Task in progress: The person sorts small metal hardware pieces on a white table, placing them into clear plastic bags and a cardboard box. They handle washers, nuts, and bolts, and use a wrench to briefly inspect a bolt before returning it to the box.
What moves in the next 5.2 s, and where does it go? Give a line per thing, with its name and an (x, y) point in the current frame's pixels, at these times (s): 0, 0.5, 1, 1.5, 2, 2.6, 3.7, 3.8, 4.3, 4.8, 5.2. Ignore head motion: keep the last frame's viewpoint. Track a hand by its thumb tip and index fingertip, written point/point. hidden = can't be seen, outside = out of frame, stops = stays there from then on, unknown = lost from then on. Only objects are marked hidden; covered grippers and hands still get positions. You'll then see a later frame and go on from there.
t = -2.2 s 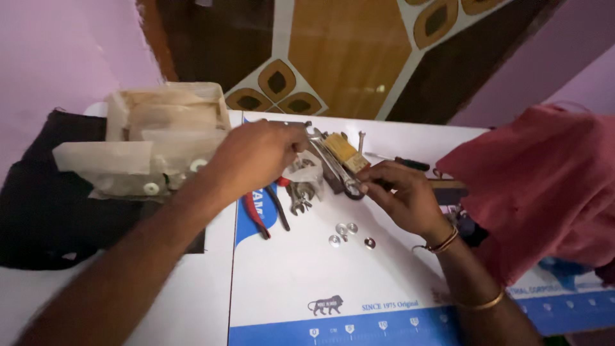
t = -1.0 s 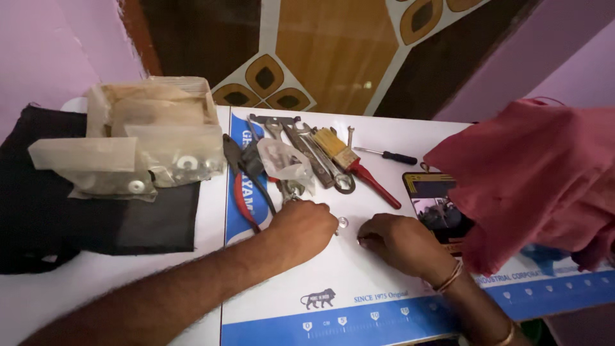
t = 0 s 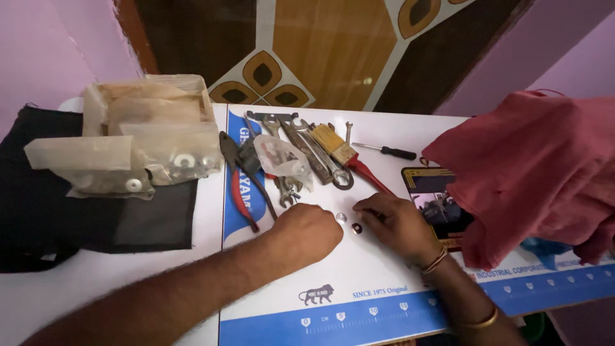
left hand: (317, 238)/(314, 242) (322, 222)/(322, 225) (318, 179)/(319, 170) (281, 152)/(291, 147) (317, 224)/(317, 227) (320, 233)/(314, 234) (269, 146)/(261, 147) (264, 147)/(264, 151) (319, 209)/(318, 210) (325, 222)/(326, 220) (326, 222)/(323, 218)
right hand: (361, 216)/(357, 209) (357, 222)/(352, 212) (360, 218)/(356, 208) (356, 220)/(347, 209) (350, 225)/(350, 223) (344, 215)/(341, 209) (350, 198)/(345, 188) (351, 197)/(345, 187) (342, 220)/(344, 216) (356, 212)/(351, 205) (360, 238)/(356, 226)

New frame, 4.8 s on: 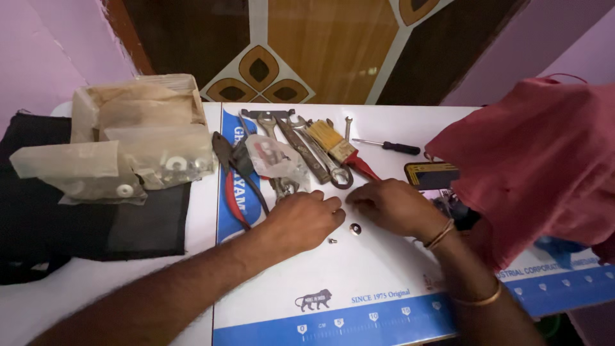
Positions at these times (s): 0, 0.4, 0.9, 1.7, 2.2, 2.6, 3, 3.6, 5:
dark shiny washer: (356, 229) (355, 229) (346, 232) (346, 232) (346, 232) (346, 232) (346, 232) (348, 234) (363, 175)
left hand: (325, 223)/(326, 221) (327, 223)/(323, 218) (316, 213)/(321, 212) (314, 209)/(314, 209) (313, 210)/(315, 209) (315, 209)/(313, 206) (314, 208)/(323, 200) (315, 214)/(330, 206) (345, 227)/(340, 229)
right hand: (358, 211)/(353, 204) (362, 239)/(358, 227) (350, 216)/(350, 212) (348, 211)/(342, 203) (347, 209)/(340, 200) (334, 217)/(330, 202) (329, 207)/(331, 200) (353, 237)/(348, 232) (365, 180)/(368, 177)

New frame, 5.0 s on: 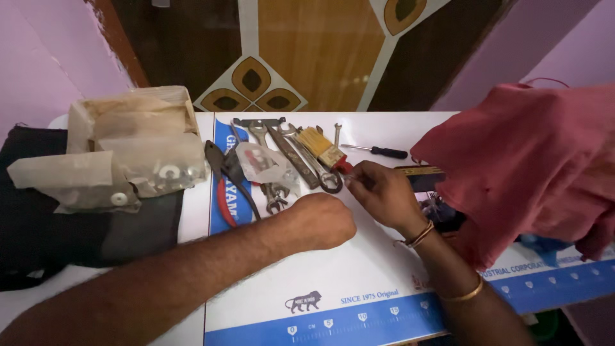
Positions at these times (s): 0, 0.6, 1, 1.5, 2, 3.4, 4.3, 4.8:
small clear plastic bag of hardware: (267, 166) (267, 166) (252, 168) (246, 170) (244, 151) (230, 146) (241, 187) (242, 185)
left hand: (334, 229)/(328, 231) (265, 157)/(275, 144) (244, 141)/(252, 130) (237, 180)/(251, 166) (240, 119)/(243, 109) (227, 121)/(224, 115) (237, 163)/(254, 158) (233, 172)/(246, 168)
right hand: (350, 183)/(354, 180) (343, 182)/(343, 176) (287, 175)/(289, 165) (287, 175)/(272, 166) (311, 150)/(308, 111) (281, 189)/(281, 189) (275, 152)/(270, 149) (294, 192)/(297, 185)

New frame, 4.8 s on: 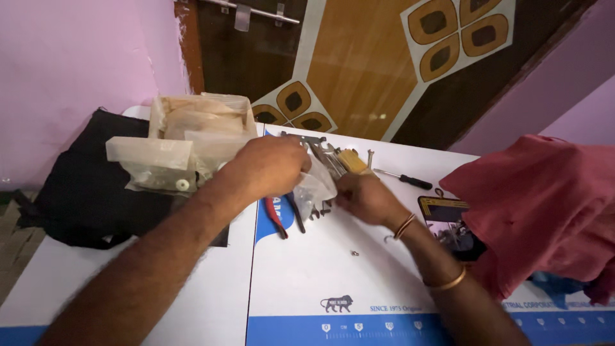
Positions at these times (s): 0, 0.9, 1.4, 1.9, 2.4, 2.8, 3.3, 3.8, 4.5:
small clear plastic bag of hardware: (313, 185) (312, 189) (314, 185) (321, 188) (312, 195) (351, 202) (354, 210) (355, 211) (362, 219)
left hand: (294, 175)/(303, 174) (283, 186)/(297, 192) (293, 199)/(310, 174) (304, 191)/(307, 181) (314, 178)/(318, 163) (359, 175)/(366, 168) (350, 195)/(356, 179) (347, 201)/(352, 169) (359, 208)/(364, 202)
right hand: (337, 202)/(339, 196) (323, 173)/(323, 165) (356, 262)/(351, 256) (337, 166)/(335, 152) (324, 197)/(317, 190) (376, 187)/(370, 184) (371, 196)/(371, 188) (376, 198)/(372, 183) (384, 189)/(383, 169)

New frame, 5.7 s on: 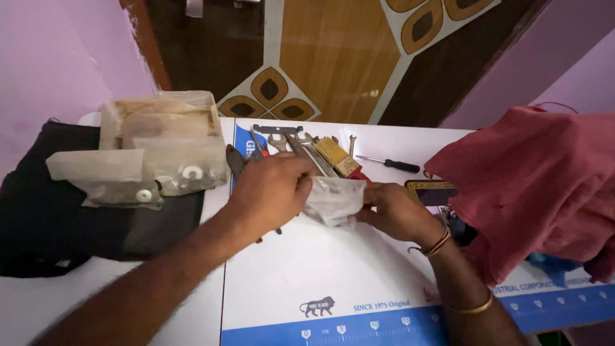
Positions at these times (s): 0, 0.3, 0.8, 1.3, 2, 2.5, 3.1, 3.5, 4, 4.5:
small clear plastic bag of hardware: (333, 201) (337, 198) (332, 195) (330, 189) (332, 192) (326, 196) (355, 193) (326, 200) (331, 190) (352, 177)
left hand: (309, 179)/(309, 175) (309, 175)/(315, 167) (304, 220)/(318, 153) (311, 198)/(314, 180) (328, 183)/(323, 170) (318, 175)/(330, 156) (361, 214)/(368, 162) (384, 147)/(388, 132) (338, 178)/(336, 103) (328, 214)/(326, 181)
right hand: (352, 221)/(346, 205) (359, 219)/(362, 183) (334, 206)/(341, 186) (336, 179)/(340, 174) (368, 193)/(359, 174) (370, 188)/(371, 179) (350, 215)/(344, 193) (341, 206)/(341, 196) (349, 199)/(343, 192) (371, 175)/(360, 176)

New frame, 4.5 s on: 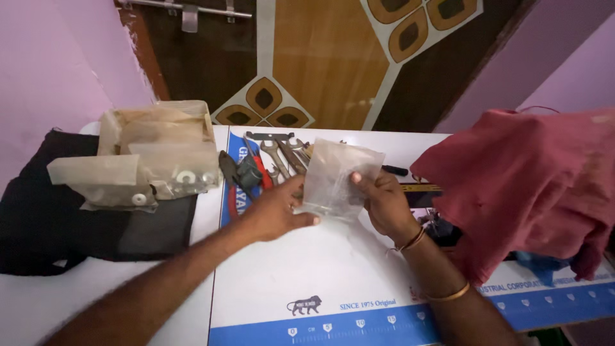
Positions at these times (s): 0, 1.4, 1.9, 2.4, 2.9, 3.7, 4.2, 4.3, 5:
small clear plastic bag of hardware: (339, 180) (318, 206) (314, 199) stops
left hand: (316, 216)/(314, 184) (307, 195)/(306, 190) (298, 187)/(296, 184) (297, 182)/(296, 180) (294, 181)/(295, 173) (278, 179)/(292, 174) (291, 186)/(289, 170) (295, 191)/(291, 175) (296, 188)/(293, 186)
right hand: (358, 178)/(347, 178) (314, 199)/(313, 166) (344, 156)/(346, 129) (342, 181)/(338, 178) (342, 183)/(338, 177) (353, 176)/(337, 173) (339, 184)/(338, 169) (339, 180)/(337, 168) (337, 182)/(338, 183)

